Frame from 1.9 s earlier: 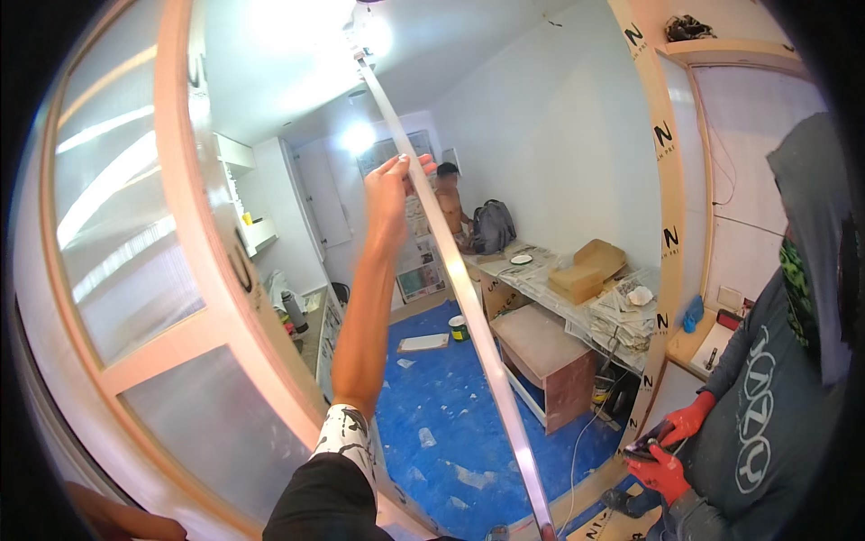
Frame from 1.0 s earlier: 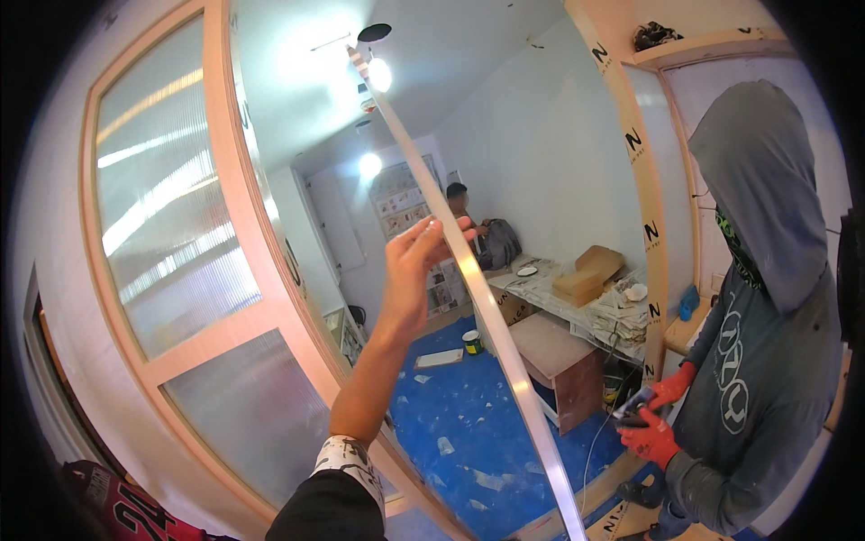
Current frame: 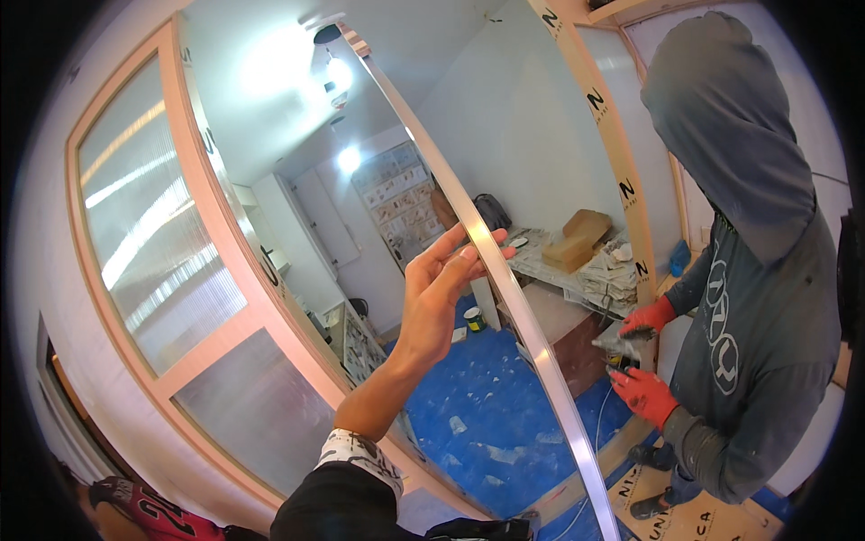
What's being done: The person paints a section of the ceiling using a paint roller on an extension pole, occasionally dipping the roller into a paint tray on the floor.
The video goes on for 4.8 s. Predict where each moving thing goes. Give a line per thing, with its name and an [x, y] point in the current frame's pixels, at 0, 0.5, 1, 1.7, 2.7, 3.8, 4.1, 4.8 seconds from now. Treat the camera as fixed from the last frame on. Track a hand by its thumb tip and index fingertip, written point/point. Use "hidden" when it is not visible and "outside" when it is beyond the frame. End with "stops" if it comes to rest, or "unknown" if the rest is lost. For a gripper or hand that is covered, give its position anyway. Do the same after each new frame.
paint roller on a metal extension pole: [487, 246] [505, 241] [497, 237] [474, 246] [442, 237] [400, 276] [394, 266] [400, 235]
left hand: [471, 249]/[488, 220] [461, 197]/[479, 179] [456, 198]/[476, 182] [448, 230]/[461, 210] [407, 212]/[423, 196] [365, 261]/[382, 241] [353, 227]/[372, 221] [360, 180]/[368, 181]
right hand: outside outside outside outside outside/[601, 539] outside outside/[559, 536] [471, 355]/[465, 331]

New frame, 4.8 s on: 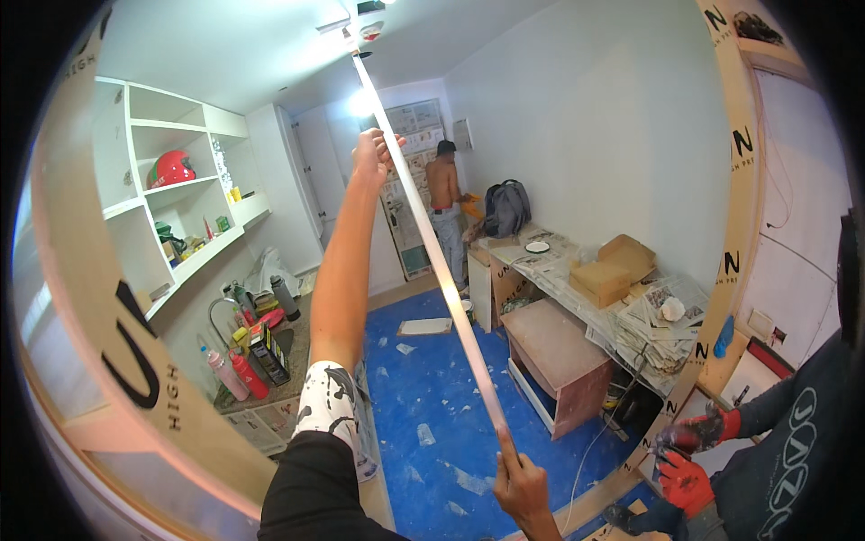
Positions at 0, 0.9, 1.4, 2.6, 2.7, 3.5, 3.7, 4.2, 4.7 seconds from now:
paint roller on a metal extension pole: [431, 243] [400, 249] [436, 391] [373, 294] [396, 324] [352, 242] [386, 251] [415, 237] [496, 345]
left hand: [379, 129]/[389, 133] [353, 131]/[361, 133] [335, 189]/[359, 173] [312, 133]/[323, 132] [312, 133]/[325, 130] [319, 116]/[328, 127] [351, 146]/[354, 152] [369, 117]/[372, 118] [403, 162]/[431, 143]
right hand: [505, 460]/[506, 430] [473, 463]/[476, 434] outside outside/[482, 526] outside [430, 467]/[430, 431] [458, 459]/[459, 428] [487, 458]/[493, 425] outside

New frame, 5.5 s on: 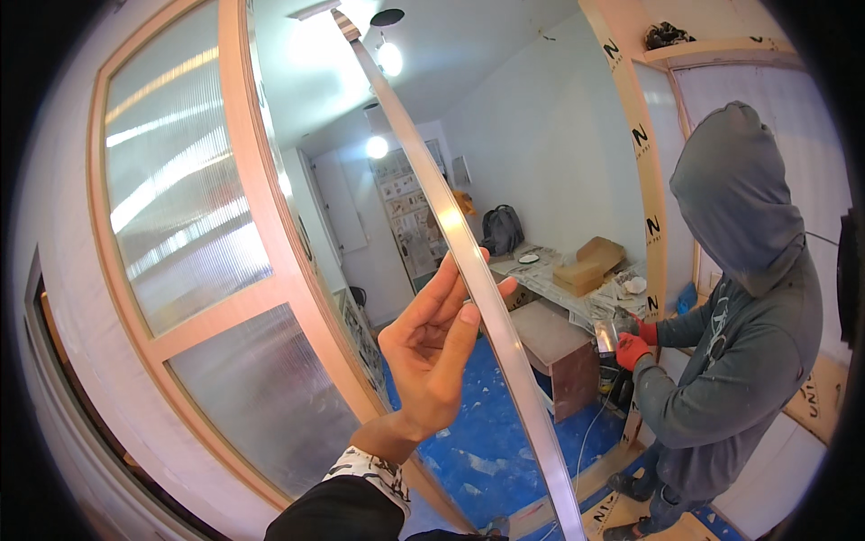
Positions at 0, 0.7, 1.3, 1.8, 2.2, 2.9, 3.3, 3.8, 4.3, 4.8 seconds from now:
paint roller on a metal extension pole: [469, 257] [428, 250] [420, 234] [428, 230] [441, 230] [468, 257] [489, 265] [449, 284] [401, 267] [385, 246]
left hand: [469, 305]/[458, 246] [401, 199]/[406, 197] [396, 172]/[396, 173] [408, 177]/[408, 176] [413, 166]/[415, 165] [433, 194]/[442, 177] [478, 285]/[472, 229] [438, 261]/[443, 250] [378, 211]/[381, 212] [361, 183]/[363, 183]
right hand: outside [518, 506]/[521, 484] [461, 353]/[461, 330] [473, 350]/[473, 329] [489, 378]/[491, 353] outside outside outside/[546, 536] [458, 416]/[457, 392] [430, 370]/[428, 347]

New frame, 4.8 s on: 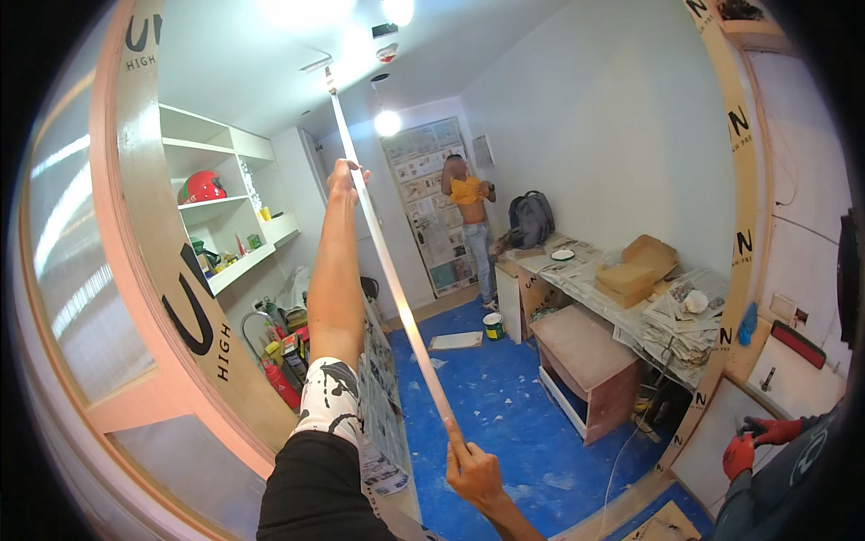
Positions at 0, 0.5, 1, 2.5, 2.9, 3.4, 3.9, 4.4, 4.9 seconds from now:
paint roller on a metal extension pole: [387, 262] [390, 331] [383, 435] [379, 277] [312, 240] [276, 226] [300, 226] [329, 219] [328, 210]
left hand: [354, 165]/[357, 165] [333, 164]/[348, 165] [377, 519]/[368, 432] [427, 336]/[428, 351] [357, 250]/[351, 259] [336, 230]/[328, 232] [326, 207]/[308, 212] [311, 192]/[299, 200] [309, 186]/[301, 194]
right hand: [454, 452]/[453, 423] outside unknown

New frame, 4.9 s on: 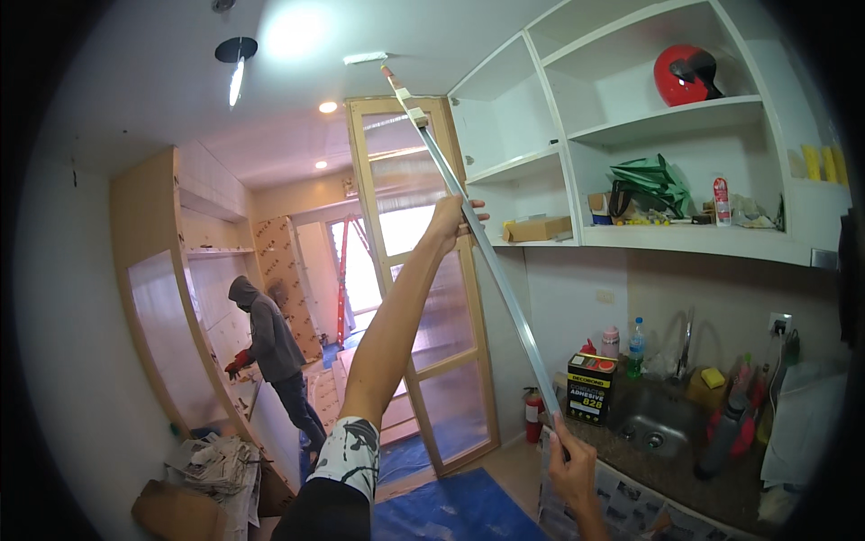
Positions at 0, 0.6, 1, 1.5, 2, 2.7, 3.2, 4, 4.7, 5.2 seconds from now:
paint roller on a metal extension pole: [487, 249] [770, 320] hidden hidden hidden [605, 233] hidden hidden [691, 325] [812, 305]
left hand: [460, 193]/[473, 200] [676, 127]/[674, 158] unknown

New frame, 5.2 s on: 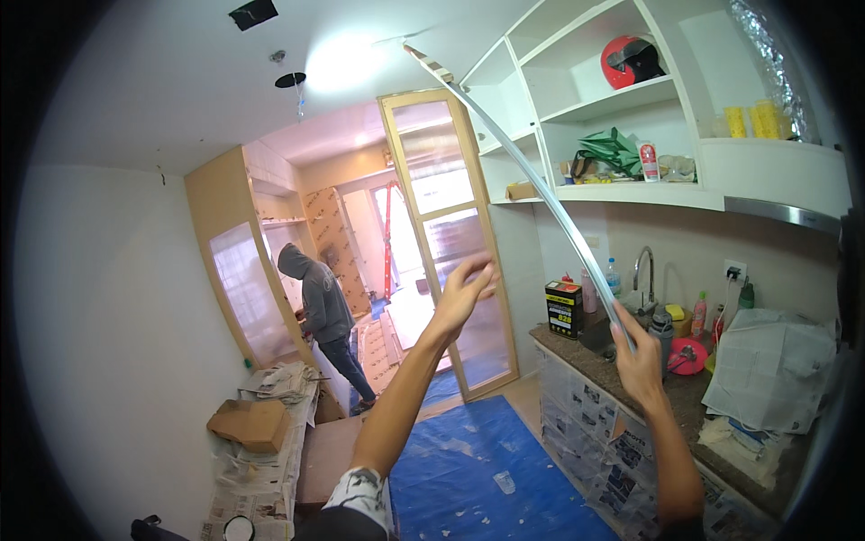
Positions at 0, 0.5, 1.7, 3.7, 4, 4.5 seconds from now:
paint roller on a metal extension pole: [554, 207] [662, 244] [502, 210] [612, 237] [531, 227] [486, 211]
left hand: [490, 266]/[492, 260] [620, 152]/[613, 146] [466, 142]/[465, 139] [548, 123]/[562, 128] [486, 147]/[498, 148] [455, 154]/[462, 153]
right hand: [620, 328]/[622, 304] [715, 518]/[716, 512] [552, 335]/[554, 310] [661, 540]/[671, 516] [609, 482]/[613, 453] [544, 359]/[543, 334]

